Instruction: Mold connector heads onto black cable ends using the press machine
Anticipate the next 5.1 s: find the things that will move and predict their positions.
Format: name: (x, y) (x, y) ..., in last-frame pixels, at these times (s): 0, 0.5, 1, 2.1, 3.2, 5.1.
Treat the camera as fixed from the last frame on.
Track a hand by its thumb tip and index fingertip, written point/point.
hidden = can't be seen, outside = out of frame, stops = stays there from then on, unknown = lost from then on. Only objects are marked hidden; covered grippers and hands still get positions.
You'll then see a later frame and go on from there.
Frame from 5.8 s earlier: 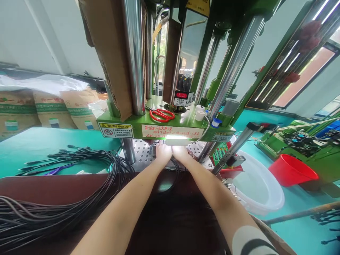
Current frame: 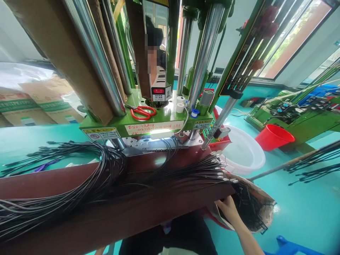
right hand: (214, 195)/(215, 188) (214, 195)/(215, 189) (218, 199)/(215, 187) (217, 216)/(207, 187) (237, 170)/(229, 170) unknown

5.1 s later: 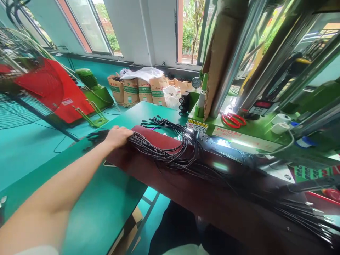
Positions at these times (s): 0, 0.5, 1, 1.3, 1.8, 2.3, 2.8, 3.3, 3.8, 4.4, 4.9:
bunch of black cables: hidden hidden (286, 230) (306, 252) (313, 254) outside outside outside (253, 232) (267, 245) (266, 247)

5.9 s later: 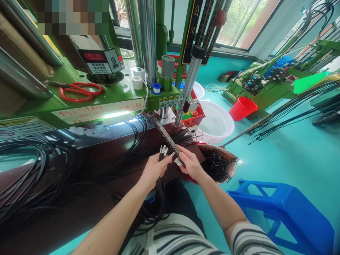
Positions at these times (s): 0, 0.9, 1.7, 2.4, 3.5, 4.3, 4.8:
metal connector holder bar: (168, 140) (166, 139) (162, 142) (164, 145) (164, 145) (162, 146) (161, 149)
left hand: (173, 155)/(169, 161) (160, 149)/(160, 155) (167, 153)/(164, 160) (163, 151)/(158, 157) (149, 144)/(147, 153) (150, 144)/(153, 155) (151, 147)/(148, 160)
right hand: (179, 152)/(173, 145) (178, 153)/(173, 146) (175, 156)/(170, 147) (177, 155)/(170, 148) (177, 155)/(171, 148) (177, 156)/(170, 149) (177, 157)/(170, 152)

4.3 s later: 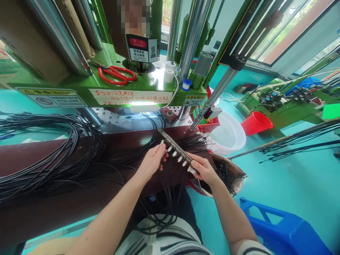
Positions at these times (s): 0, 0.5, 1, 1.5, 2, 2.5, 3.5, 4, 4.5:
bunch of black cables: (157, 130) (157, 130) (157, 130) (157, 130) (157, 130) (157, 130) (156, 124) (149, 118) (165, 128)
bunch of black cables: (169, 184) (166, 185) (169, 182) (164, 158) (166, 151) (166, 151) (166, 151) (166, 151) hidden
metal connector holder bar: (177, 148) (176, 150) (181, 150) (160, 138) (153, 136) (160, 133) (160, 133) (160, 133) hidden
left hand: (168, 144)/(168, 155) (168, 146)/(162, 159) (165, 154)/(161, 157) (139, 144)/(137, 149) (144, 147)/(144, 151) (143, 147)/(142, 151) (156, 114)/(159, 115) (151, 108)/(158, 102) (159, 112)/(167, 113)
right hand: (191, 161)/(184, 153) (191, 162)/(183, 155) (196, 166)/(190, 157) (179, 137)/(172, 137) (146, 97)/(146, 97) unknown

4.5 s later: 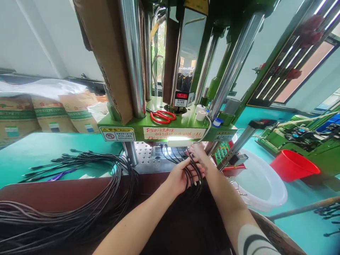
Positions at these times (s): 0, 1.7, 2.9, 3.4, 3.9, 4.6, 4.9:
bunch of black cables: (192, 174) (118, 182) hidden hidden hidden hidden hidden
bunch of black cables: hidden (191, 210) (181, 173) (176, 167) (174, 160) stops
metal connector holder bar: hidden (182, 183) hidden hidden (172, 148) hidden hidden
left hand: (189, 159)/(196, 160) (132, 175)/(130, 188) (184, 165)/(184, 162) (177, 157)/(178, 155) (164, 150)/(162, 146) (166, 147)/(163, 146) (164, 149)/(165, 148)
right hand: (187, 138)/(184, 142) (204, 177)/(195, 174) unknown

